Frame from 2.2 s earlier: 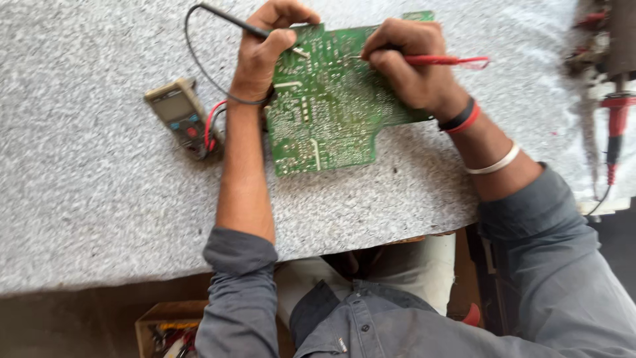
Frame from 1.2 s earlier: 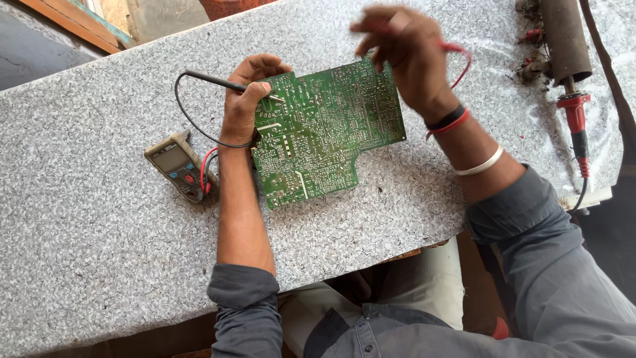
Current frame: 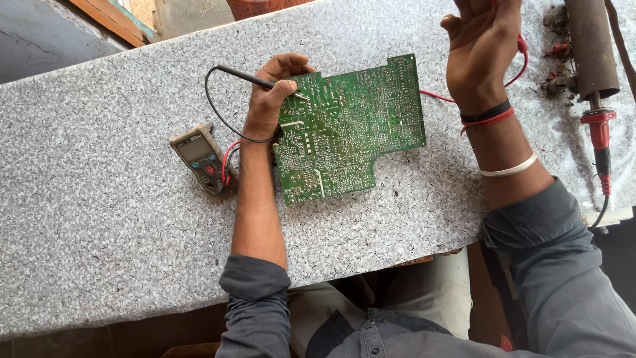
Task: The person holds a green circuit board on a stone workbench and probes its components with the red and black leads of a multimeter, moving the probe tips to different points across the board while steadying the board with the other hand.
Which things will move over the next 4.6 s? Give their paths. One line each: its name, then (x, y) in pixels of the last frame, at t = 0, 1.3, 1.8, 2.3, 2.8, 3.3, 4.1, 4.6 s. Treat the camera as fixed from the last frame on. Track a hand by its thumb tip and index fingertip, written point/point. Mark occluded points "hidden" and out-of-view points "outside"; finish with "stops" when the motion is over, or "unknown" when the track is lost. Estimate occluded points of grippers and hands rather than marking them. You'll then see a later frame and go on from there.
red multimeter probe: hidden (424, 41) (470, 9) (471, 9) (439, 29) (448, 21) (447, 22) (465, 14)
left hand: (297, 83)/(305, 62) (296, 83)/(305, 61) (296, 83)/(304, 63) (294, 83)/(303, 64) (295, 84)/(303, 63) (295, 83)/(303, 64) (297, 84)/(309, 69) (300, 83)/(314, 73)
right hand: outside (431, 26)/(390, 27) outside outside (449, 7)/(411, 1) (461, 2)/outside (453, 4)/(417, 2) outside

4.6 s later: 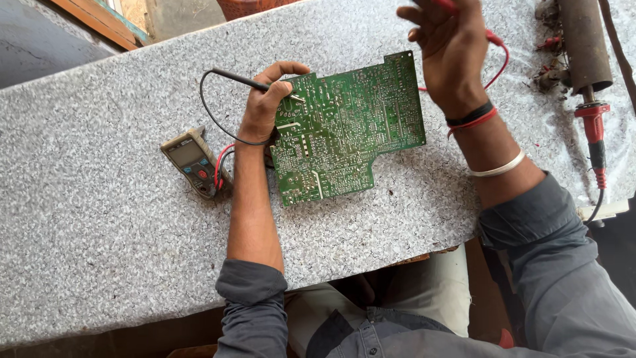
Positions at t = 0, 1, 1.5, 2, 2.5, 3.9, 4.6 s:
red multimeter probe: (455, 10) (457, 4) (404, 83) (403, 83) (402, 82) (405, 81) (395, 79)
right hand: outside outside (382, 79)/(364, 84) (386, 82)/(366, 91) (385, 83)/(370, 91) (379, 76)/(383, 78) (391, 74)/(369, 76)

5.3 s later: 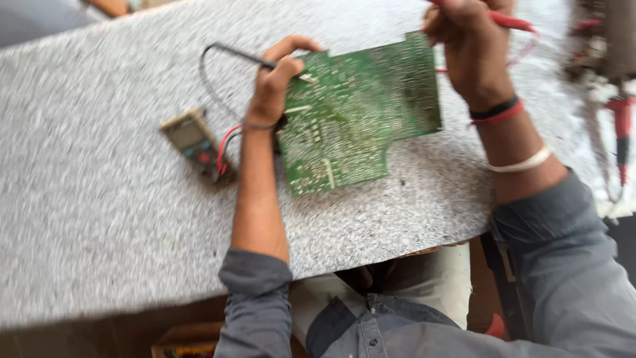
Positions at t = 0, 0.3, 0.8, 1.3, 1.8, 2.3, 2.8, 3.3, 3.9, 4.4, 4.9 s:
green circuit board: (358, 111) (351, 123) (326, 124) (327, 122) (329, 121) (329, 121) (349, 120) (356, 116) stops
red multimeter probe: (479, 13) (459, 13) (412, 26) outside outside (415, 13) (421, 10) (428, 9) (463, 12) (443, 16) (446, 13)
black multimeter probe: (264, 62) (261, 66) (249, 65) (247, 65) (248, 65) (249, 63) (262, 57) (268, 56) stops
left hand: (297, 63)/(316, 56) (294, 71)/(314, 62) (278, 69)/(299, 56) (276, 68)/(297, 55) (279, 68)/(299, 56) (281, 66)/(301, 55) (294, 62)/(314, 55) (300, 59)/(320, 51) stops
right hand: outside/(438, 13) (439, 8)/outside (387, 26)/(371, 19) outside outside outside/(373, 9) outside/(380, 8) outside (443, 29)/outside (427, 26)/outside (431, 31)/outside

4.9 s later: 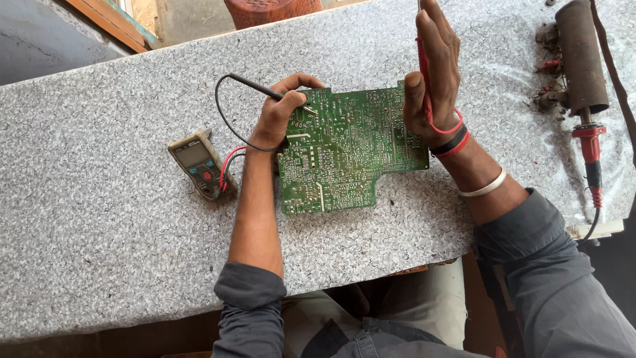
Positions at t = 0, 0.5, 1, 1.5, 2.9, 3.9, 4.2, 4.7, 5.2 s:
red multimeter probe: (424, 63) (414, 69) (408, 74) (387, 96) (403, 99) (397, 107) stops
right hand: (413, 76)/(420, 17) (404, 87)/(426, 23) (404, 92)/(424, 26) (385, 85)/(351, 89) (371, 90)/(361, 93) (364, 107)/(356, 104) (365, 109)/(363, 107) (367, 109)/(364, 104) (360, 111)/(364, 105)

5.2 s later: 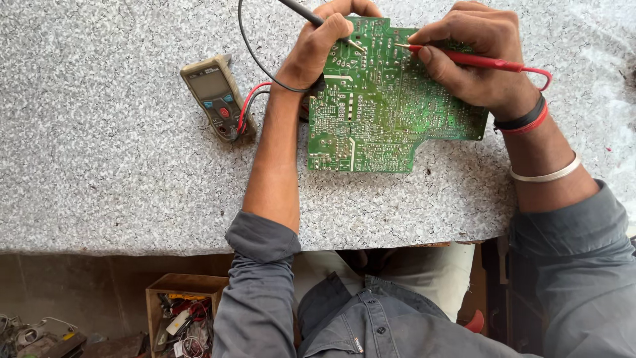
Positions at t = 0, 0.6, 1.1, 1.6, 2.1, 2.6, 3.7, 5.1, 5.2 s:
red multimeter probe: (463, 58) (465, 54) (486, 44) (478, 44) (469, 44) (466, 45) (520, 21) (505, 35) (504, 36)
right hand: (416, 52)/(421, 45) (421, 50)/(423, 40) (450, 45)/(436, 49) (448, 36)/(434, 41) (428, 38)/(428, 38) (428, 39)/(426, 37) outside/(466, 10) (475, 27)/(453, 41) (469, 29)/(451, 43)

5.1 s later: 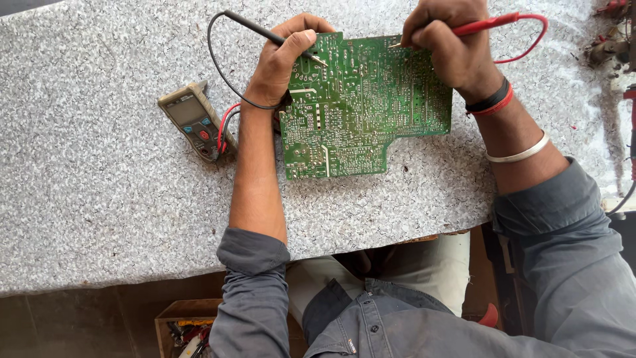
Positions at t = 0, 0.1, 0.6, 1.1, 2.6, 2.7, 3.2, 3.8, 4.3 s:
red multimeter probe: (458, 31) (457, 32) (471, 18) (461, 28) (453, 43) stops
right hand: (429, 28)/(412, 43) (424, 30)/(410, 45) (443, 11)/(421, 27) (428, 28)/(412, 43) (421, 44)/(409, 56) stops

